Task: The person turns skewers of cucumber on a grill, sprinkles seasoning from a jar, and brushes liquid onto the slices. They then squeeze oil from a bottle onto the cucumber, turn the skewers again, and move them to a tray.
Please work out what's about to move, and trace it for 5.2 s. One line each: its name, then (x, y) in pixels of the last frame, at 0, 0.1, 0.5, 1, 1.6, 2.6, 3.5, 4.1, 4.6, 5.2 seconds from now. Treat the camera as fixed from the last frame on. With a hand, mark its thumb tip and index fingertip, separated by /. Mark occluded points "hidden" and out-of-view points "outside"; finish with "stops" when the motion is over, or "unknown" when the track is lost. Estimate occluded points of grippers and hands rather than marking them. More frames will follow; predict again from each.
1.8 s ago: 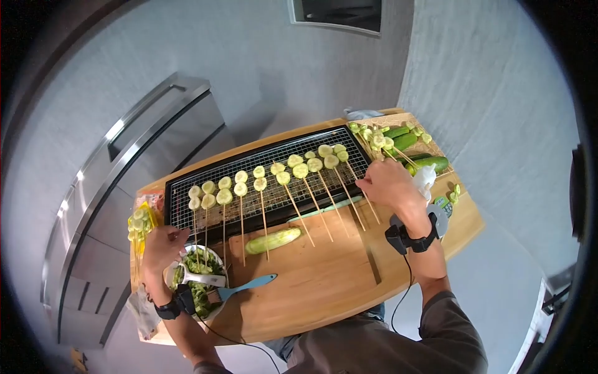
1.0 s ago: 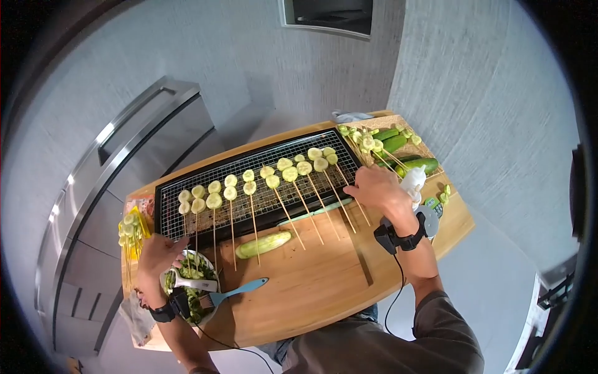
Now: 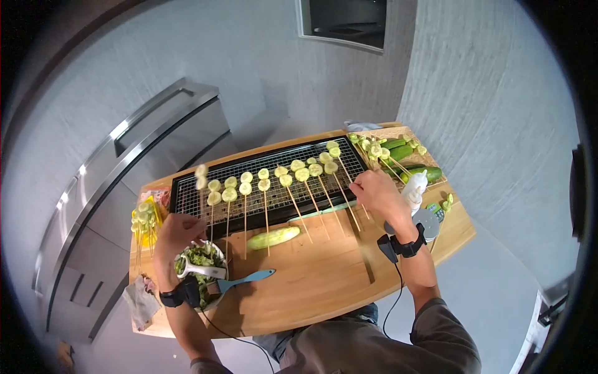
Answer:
cucumber skewer: (201, 183) (214, 187) (214, 197) (215, 196) (214, 193) hidden hidden hidden hidden hidden
cucumber skewer: (229, 195) (229, 195) (229, 195) (229, 195) (229, 195) (229, 195) (229, 195) (229, 195) (230, 194) (242, 189)
cucumber skewer: (316, 170) (316, 170) (316, 170) (316, 170) (316, 170) (316, 170) (316, 170) (311, 166) (301, 171) (300, 170)
cucumber skewer: (331, 167) (331, 167) (331, 167) (330, 169) (332, 165) (412, 143) hidden hidden hidden hidden
cucumber skewer: (335, 152) (331, 158) (330, 164) (330, 164) (332, 159) (416, 141) hidden hidden hidden hidden
left hand: (202, 223)/(202, 233) (210, 227)/(210, 236) (212, 229)/(210, 241) (220, 232)/(204, 245) (211, 224)/(208, 233) (410, 161)/(405, 168) (342, 151)/(330, 160) (232, 232)/(221, 244) (236, 228)/(233, 239) (244, 224)/(237, 236)
right hand: (353, 186)/(359, 194) (350, 189)/(356, 194) (344, 197)/(353, 199) (341, 209)/(354, 211) (350, 200)/(357, 206) (426, 165)/(429, 175) (402, 163)/(408, 164) (331, 201)/(340, 211) (317, 208)/(328, 218) (310, 214)/(317, 224)

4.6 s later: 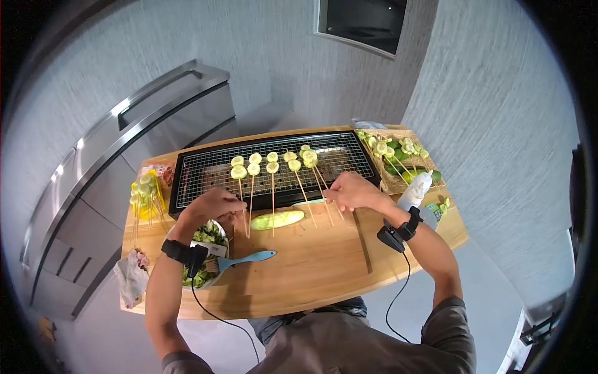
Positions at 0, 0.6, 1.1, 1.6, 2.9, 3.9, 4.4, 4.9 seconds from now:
cucumber skewer: (238, 173) (250, 169) (253, 167) (336, 102) hidden hidden hidden hidden
cucumber skewer: (253, 169) (255, 169) (256, 167) (342, 106) hidden hidden hidden hidden
cucumber skewer: (272, 167) (272, 167) (272, 167) (272, 167) (272, 167) (286, 144) (387, 138) hidden
cucumber skewer: (294, 165) (294, 165) (294, 165) (294, 165) hidden (304, 138) (405, 130) hidden
cucumber skewer: (309, 163) (309, 162) (316, 146) (404, 98) hidden hidden hidden hidden
cucumber skewer: (310, 157) (309, 157) (323, 134) (411, 87) hidden hidden hidden hidden
left hand: (242, 206)/(237, 217) (251, 203)/(243, 215) (257, 209)/(248, 220) (344, 143)/(334, 153) (371, 154)/(350, 161) (299, 186)/(297, 195) (396, 166)/(390, 174) (397, 173)/(385, 179)
right hand: (325, 194)/(334, 205) (317, 199)/(322, 210) (339, 187)/(342, 198) (432, 137)/(432, 148) (421, 149)/(420, 153) (312, 185)/(319, 196) (420, 152)/(426, 161) (428, 159)/(429, 160)

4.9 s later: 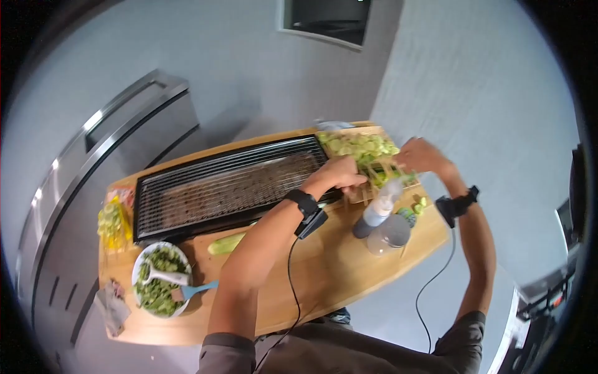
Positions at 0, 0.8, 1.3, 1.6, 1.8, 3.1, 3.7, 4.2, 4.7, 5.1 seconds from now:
bunch of cucumber skewers: (105, 224) (105, 224) (105, 224) (103, 226) (101, 225) (99, 213) (187, 174) (202, 178) (190, 176) (188, 174)
bunch of cucumber skewers: (112, 216) (112, 216) (112, 216) (110, 213) (108, 214) (112, 202) (219, 159) (251, 159) (248, 159) (248, 172)
left hand: (363, 181)/(351, 187) (101, 222)/(97, 225) (112, 240)/(116, 244) (106, 238)/(109, 245) (104, 240)/(108, 247) (105, 237)/(113, 239) (185, 207)/(189, 218) (200, 207)/(204, 213) (186, 210)/(194, 214) (182, 211)/(183, 214)
right hand: (399, 161)/(401, 162) (116, 221)/(130, 221) (110, 235)/(122, 236) (112, 234)/(117, 238) (111, 234)/(118, 238) (118, 218)/(126, 229) (226, 187)/(234, 197) (258, 188)/(265, 196) (262, 187)/(265, 196) (265, 199)/(273, 205)

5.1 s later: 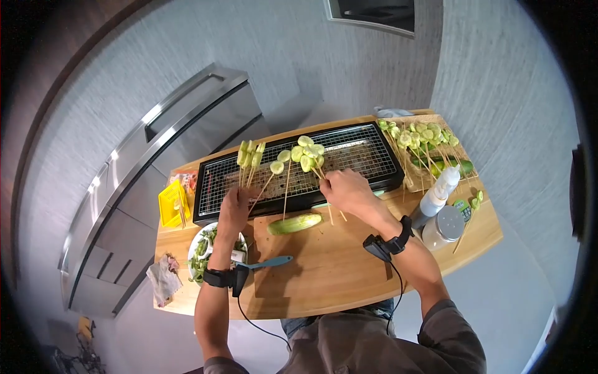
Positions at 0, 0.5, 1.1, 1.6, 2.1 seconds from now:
bunch of cucumber skewers: (250, 158) (246, 166) (242, 168) (238, 171) (233, 174)
bunch of cucumber skewers: (308, 156) (312, 155) (324, 156) (327, 157) (330, 157)
left hand: (244, 192)/(244, 195) (236, 193)/(233, 197) (226, 196)/(229, 194) (218, 194)/(221, 196) (211, 198)/(214, 199)
right hand: (324, 182)/(332, 189) (331, 178)/(337, 182) (355, 186)/(356, 193) (367, 172)/(368, 177) (369, 168)/(371, 172)

